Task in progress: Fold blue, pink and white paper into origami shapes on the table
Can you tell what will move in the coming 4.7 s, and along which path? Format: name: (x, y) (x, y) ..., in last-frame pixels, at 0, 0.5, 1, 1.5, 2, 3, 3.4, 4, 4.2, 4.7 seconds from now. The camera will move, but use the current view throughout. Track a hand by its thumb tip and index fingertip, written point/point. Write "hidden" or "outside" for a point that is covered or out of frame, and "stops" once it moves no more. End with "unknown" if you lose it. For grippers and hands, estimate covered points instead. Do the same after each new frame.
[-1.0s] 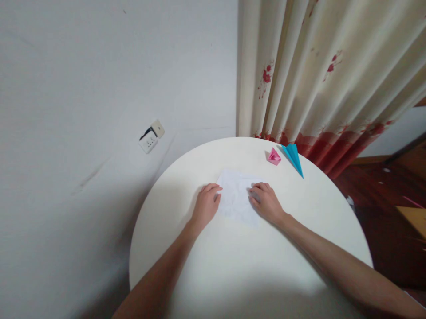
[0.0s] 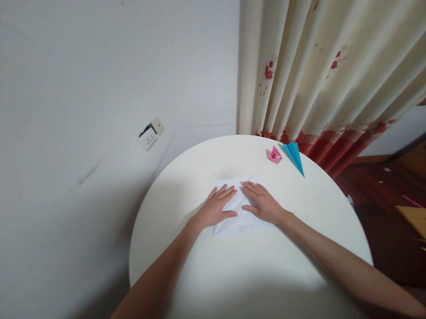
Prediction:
white paper sheet: (240, 208) (239, 207) (238, 200) (238, 199) (238, 196) (243, 194) (244, 190) (242, 193) (242, 194) (245, 203)
left hand: (235, 213)/(238, 192) (234, 210)/(238, 196) (222, 195)/(225, 197) (222, 194)/(224, 194) (220, 189)/(224, 189) (227, 193)/(231, 190) (229, 199)/(233, 191) (226, 192)/(228, 183) (227, 196)/(228, 188) (229, 194)/(231, 197)
right hand: (244, 207)/(240, 188) (245, 207)/(241, 195) (252, 196)/(248, 198) (255, 192)/(251, 196) (255, 191)/(250, 190) (262, 188)/(255, 187) (264, 188)/(257, 186) (263, 188)/(258, 190) (261, 191)/(256, 192) (260, 194)/(254, 194)

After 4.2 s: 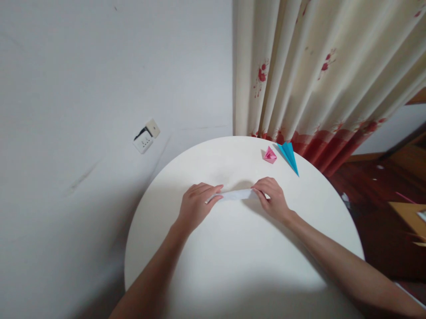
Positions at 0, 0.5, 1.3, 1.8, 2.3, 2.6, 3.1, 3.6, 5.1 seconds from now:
white paper sheet: (235, 194) (238, 202) (238, 197) (241, 205) (251, 221) (241, 199) (241, 205) (237, 194) (229, 196)
left hand: (222, 196)/(223, 189) (224, 195)/(226, 197) (226, 197)/(227, 200) (230, 208)/(229, 212) (234, 216)/(232, 222) (224, 198)/(226, 200) (226, 197)/(227, 200) (233, 204)/(234, 206) (220, 185)/(220, 187)
right hand: (256, 191)/(251, 191) (254, 194)/(248, 194) (252, 198)/(247, 198) (259, 193)/(249, 200) (248, 201)/(246, 205) (259, 193)/(251, 194) (254, 194)/(253, 201) (257, 198)/(249, 196) (250, 193)/(251, 186)

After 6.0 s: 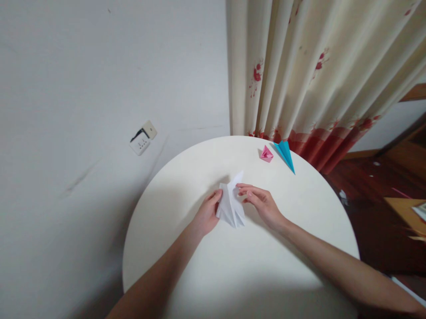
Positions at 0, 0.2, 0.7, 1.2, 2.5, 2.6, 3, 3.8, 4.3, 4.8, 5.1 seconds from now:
white paper sheet: (230, 202) (230, 204) (230, 197) (231, 203) (235, 220) (235, 221) (232, 220) (234, 206) (233, 207) (236, 201) (237, 204)
left hand: (224, 191)/(226, 193) (225, 191)/(227, 194) (221, 191)/(220, 194) (227, 195)/(223, 196) (234, 202)/(233, 209) (235, 202)/(233, 210) (231, 198)/(231, 207) (231, 199)/(231, 204) (230, 198)/(231, 202) (228, 196)/(231, 204) (234, 203)/(233, 212)
right hand: (246, 192)/(238, 193) (246, 192)/(238, 194) (245, 192)/(242, 190) (242, 198)/(241, 202) (238, 204)/(240, 212) (238, 205)/(240, 212) (237, 206)/(239, 213) (238, 207)/(235, 205) (235, 213)/(234, 213) (238, 208)/(236, 207) (242, 199)/(240, 203)

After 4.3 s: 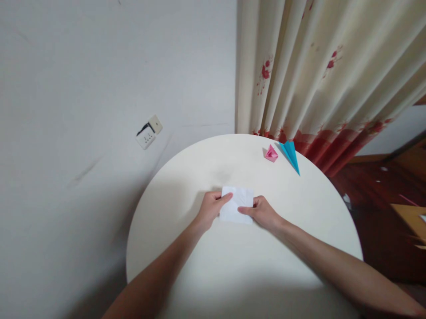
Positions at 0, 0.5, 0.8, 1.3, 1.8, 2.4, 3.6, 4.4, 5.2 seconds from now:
white paper sheet: (236, 204) (239, 198) (240, 201) (241, 220) (244, 217) (244, 218) (238, 206) (238, 204) (240, 202)
left hand: (234, 195)/(234, 199) (232, 193)/(234, 200) (237, 200)/(235, 209) (239, 216)/(230, 225) (239, 203)/(233, 215) (238, 204)/(239, 208) (236, 201)/(238, 201) (233, 195)/(232, 191) (233, 195)/(229, 188)
right hand: (238, 210)/(237, 210) (241, 205)/(239, 204) (246, 196)/(243, 200) (245, 206)/(245, 209) (243, 199)/(247, 204) (244, 198)/(247, 205) (241, 204)/(242, 194) (246, 195)/(245, 190) (249, 193)/(249, 189)

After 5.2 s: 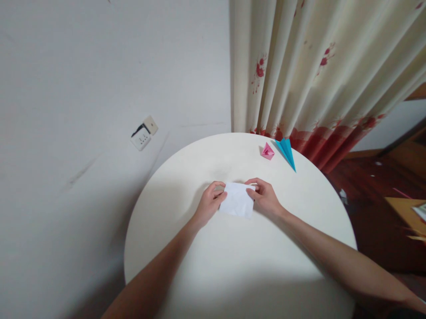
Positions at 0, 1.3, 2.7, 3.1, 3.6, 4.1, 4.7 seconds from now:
white paper sheet: (237, 199) (240, 201) (236, 200) (237, 199) (238, 201) (240, 209) (241, 208)
left hand: (230, 193)/(226, 186) (231, 196)/(227, 193) (226, 190)/(228, 190) (227, 193)/(232, 193) (237, 198)/(228, 187) (242, 207)/(240, 201) (240, 206)/(237, 196)
right hand: (246, 190)/(245, 186) (248, 187)/(247, 186) (247, 189)/(247, 187) (248, 189)/(245, 189) (245, 192)/(247, 186) (241, 198)/(243, 187) (247, 186)/(244, 188)

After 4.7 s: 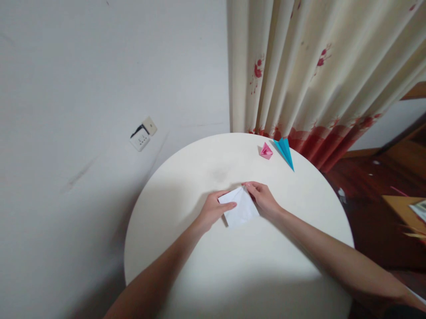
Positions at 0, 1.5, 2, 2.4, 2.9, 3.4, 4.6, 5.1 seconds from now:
white paper sheet: (239, 206) (237, 212) (233, 206) (230, 199) (231, 198) (232, 200) stops
left hand: (238, 205)/(236, 195) (237, 203)/(235, 209) (233, 196)/(233, 204) (229, 191)/(230, 195) (229, 190)/(230, 196) (230, 192)/(231, 196) (227, 188)/(224, 201) (230, 192)/(232, 196)
right hand: (245, 185)/(242, 188) (237, 199)/(238, 200) (238, 196)/(239, 195) (242, 190)/(246, 186) (243, 189)/(247, 188) (240, 194)/(240, 194) (240, 194)/(237, 181) (236, 202)/(234, 201)

